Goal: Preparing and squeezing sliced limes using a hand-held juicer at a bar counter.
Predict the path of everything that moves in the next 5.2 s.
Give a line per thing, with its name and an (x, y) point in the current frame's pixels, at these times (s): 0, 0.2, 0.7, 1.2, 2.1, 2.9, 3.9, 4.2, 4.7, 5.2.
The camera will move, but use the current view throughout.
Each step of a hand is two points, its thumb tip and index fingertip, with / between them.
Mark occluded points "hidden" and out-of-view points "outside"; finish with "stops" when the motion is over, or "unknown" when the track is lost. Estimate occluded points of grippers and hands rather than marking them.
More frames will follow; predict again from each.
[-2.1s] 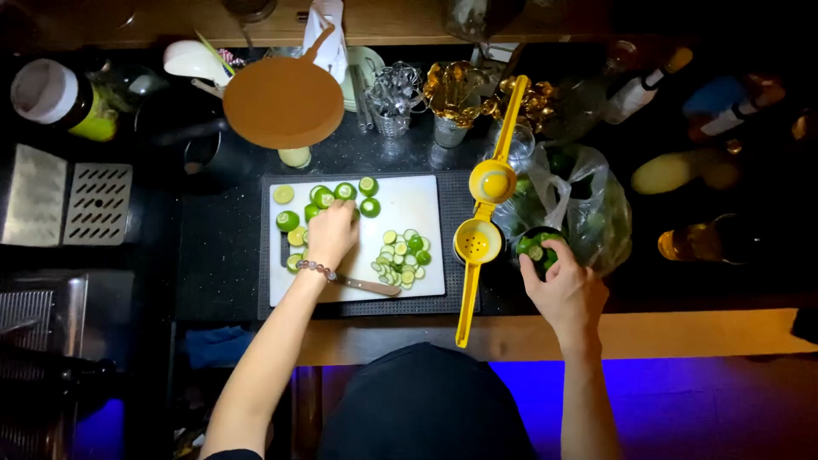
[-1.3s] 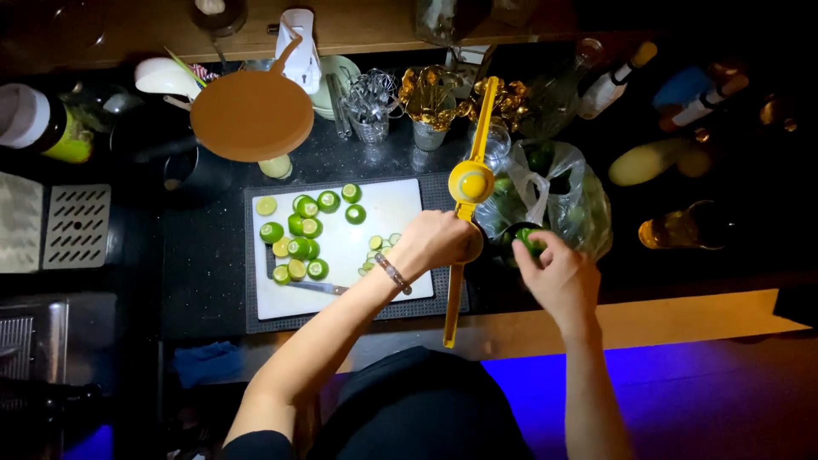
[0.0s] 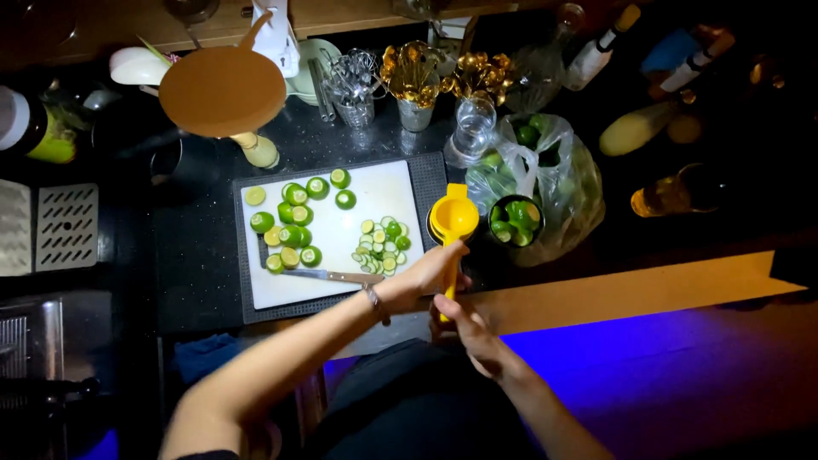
yellow hand-held citrus squeezer: (452, 233) (450, 227) (461, 235) (478, 190) (463, 193) (463, 193) (463, 196) (459, 233) (453, 227) (450, 196)
lime half: hidden hidden hidden (466, 220) (535, 215) (516, 212) (516, 212) (516, 212) (516, 212) hidden
lime half: hidden hidden hidden hidden hidden (364, 179) (508, 206) stops
left hand: (462, 248)/(470, 257) (465, 253)/(449, 262) (479, 250)/(447, 268) (467, 252)/(459, 269) (426, 240)/(430, 249) (379, 194)/(369, 165) (440, 244)/(469, 264) (450, 230)/(476, 258) (463, 241)/(466, 258) (453, 245)/(460, 252)
right hand: (447, 299)/(435, 306) (441, 300)/(428, 316) (429, 298)/(434, 310) (467, 214)/(478, 205) (529, 227)/(554, 215) (530, 222)/(546, 208) (491, 87)/(479, 107) (493, 245)/(502, 268) (451, 289)/(449, 300) (506, 177)/(470, 170)

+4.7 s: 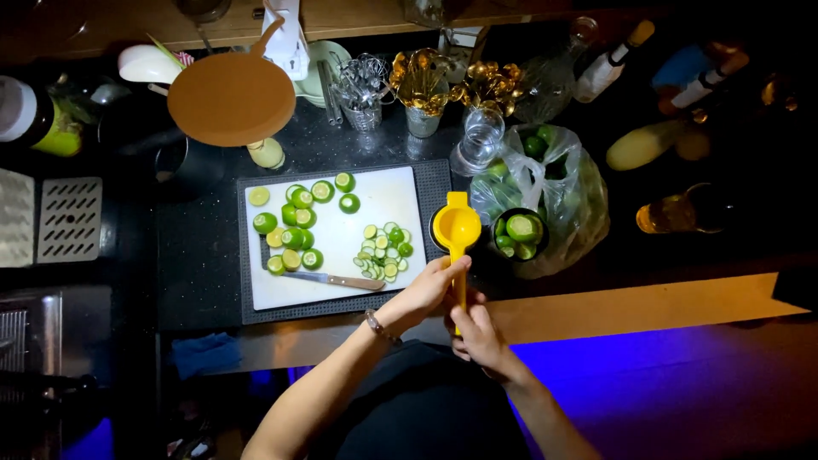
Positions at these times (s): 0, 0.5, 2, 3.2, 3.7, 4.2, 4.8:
yellow hand-held citrus squeezer: (456, 243) (456, 213) (452, 199) (454, 230) (458, 234) (442, 237) (446, 235)
lime half: (322, 190) (322, 190) (403, 199) (453, 232) hidden hidden hidden
left hand: (467, 257)/(469, 274) (457, 261)/(463, 268) (422, 216)/(416, 193) (430, 238)/(472, 270) (474, 255)/(478, 266) (449, 265)/(428, 269) (428, 231)/(459, 248)
right hand: (454, 305)/(452, 315) (514, 197)/(478, 189) (525, 246)/(537, 236) (491, 162)/(481, 142) (483, 302)/(453, 293) (413, 300)/(419, 319) (427, 303)/(438, 325)

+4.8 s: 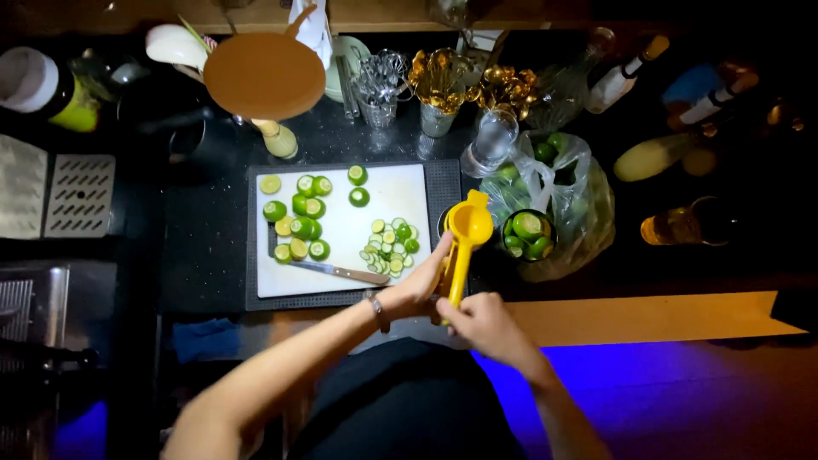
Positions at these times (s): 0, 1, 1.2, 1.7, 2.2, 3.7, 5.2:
yellow hand-held citrus squeezer: (467, 239) (478, 202) (481, 202) (480, 207) (485, 216) (511, 53) (511, 53)
metal shaker tin for lime rinds: (528, 236) (528, 236) (528, 236) (528, 236) (528, 236) (613, 295) outside
lime half: hidden (475, 207) (480, 212) (552, 241) (558, 246) hidden hidden
left hand: (448, 235)/(479, 253) (467, 259)/(464, 276) (468, 259)/(470, 277) (467, 264)/(470, 284) (467, 267)/(470, 289) (426, 252)/(425, 249) outside
right hand: (442, 307)/(453, 329) (470, 221)/(487, 217) (478, 225)/(494, 223) (544, 254)/(567, 239) (550, 262)/(575, 246) (538, 299)/(578, 264) (743, 420)/outside

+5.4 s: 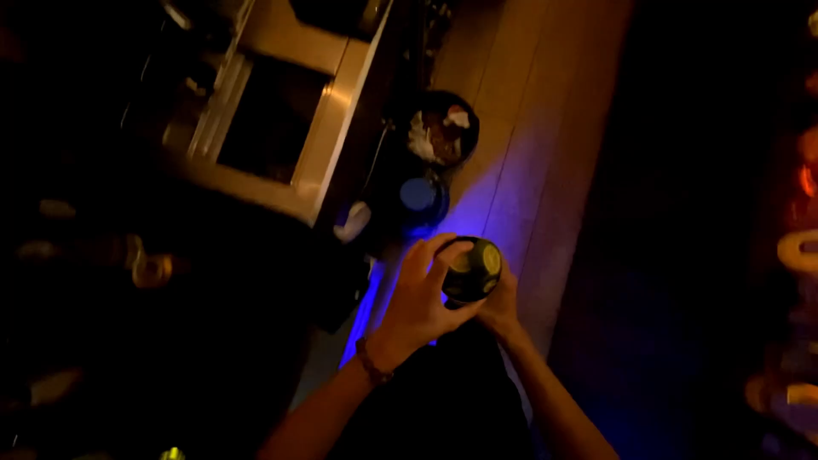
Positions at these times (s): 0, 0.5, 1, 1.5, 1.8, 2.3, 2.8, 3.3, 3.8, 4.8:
metal shaker tin for lime rinds: (468, 271) (492, 139) (476, 135) (466, 139) (451, 143) (336, 224) (271, 434) outside outside outside
left hand: (479, 302)/(465, 243) (410, 263)/(375, 241) (412, 267)/(385, 252) (418, 266)/(394, 253) (413, 274)/(388, 267) (400, 365)/(375, 372) outside outside outside outside
right hand: (449, 289)/(465, 256) (492, 164)/(510, 134) (463, 143)/(491, 130) (458, 145)/(471, 149) (444, 166)/(456, 129) (352, 254)/(338, 223) (313, 437)/(277, 425) outside outside outside

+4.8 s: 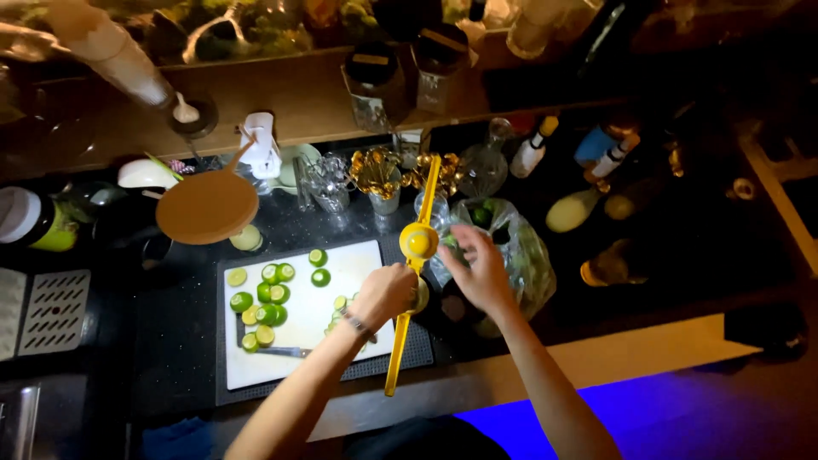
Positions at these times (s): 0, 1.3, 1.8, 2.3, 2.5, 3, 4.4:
yellow hand-held citrus squeezer: (414, 266) (397, 303) (386, 287) (344, 319) (347, 316) (334, 281) (369, 278)
lime half: hidden hidden hidden hidden hidden (329, 306) (425, 314)
lime half: (321, 277) (321, 277) (321, 277) (321, 277) (321, 277) (321, 277) (284, 282)
left hand: (403, 286)/(401, 286) (407, 313)/(411, 328) (386, 316)/(396, 316) (366, 343)/(370, 347) (365, 331)/(348, 344) (350, 327)/(353, 346) (289, 294)/(279, 285)
right hand: (441, 252)/(450, 231) (404, 367)/(417, 341) (367, 368)/(363, 360) (342, 389)/(350, 399) (352, 394)/(357, 385) (340, 258)/(327, 271) (428, 324)/(448, 307)

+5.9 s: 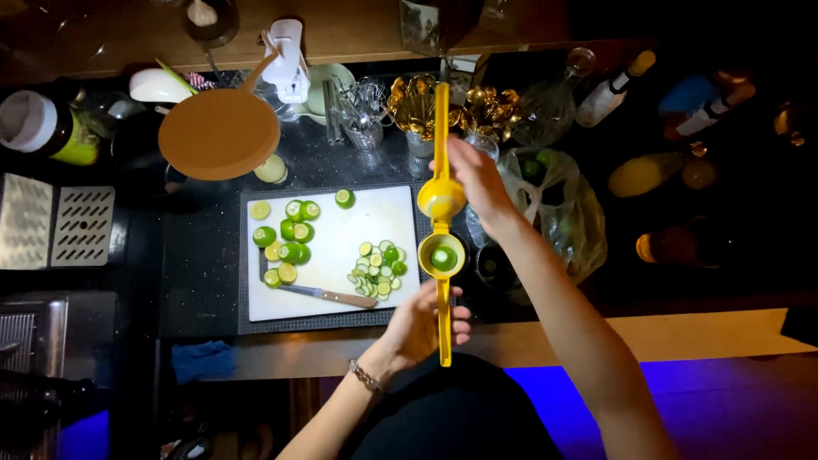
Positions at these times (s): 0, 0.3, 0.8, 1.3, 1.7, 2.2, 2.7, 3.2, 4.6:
yellow hand-held citrus squeezer: (441, 230) (437, 258) (443, 256) (461, 257) (462, 221) (465, 215) (465, 215) (465, 215) (460, 247)
lime half: (442, 257) hidden hidden hidden (446, 246) (518, 247) hidden hidden hidden
lime half: (288, 229) (288, 229) (288, 229) (288, 229) (288, 229) (288, 229) (304, 212) (465, 249) hidden
left hand: (434, 283)/(451, 296) (436, 259)/(460, 277) (454, 260)/(449, 288) (443, 264)/(463, 281) (449, 268)/(451, 286) (402, 257)/(411, 255) (314, 211)/(302, 203) (462, 250)/(459, 234) (463, 258)/(469, 268)
right hand: (451, 143)/(435, 153) (447, 303)/(470, 315) (430, 313)/(435, 332) (462, 281)/(469, 318) (444, 257)/(461, 245) (508, 257)/(529, 243) (518, 272)/(530, 258) (514, 261)/(524, 243) (449, 310)/(425, 322)

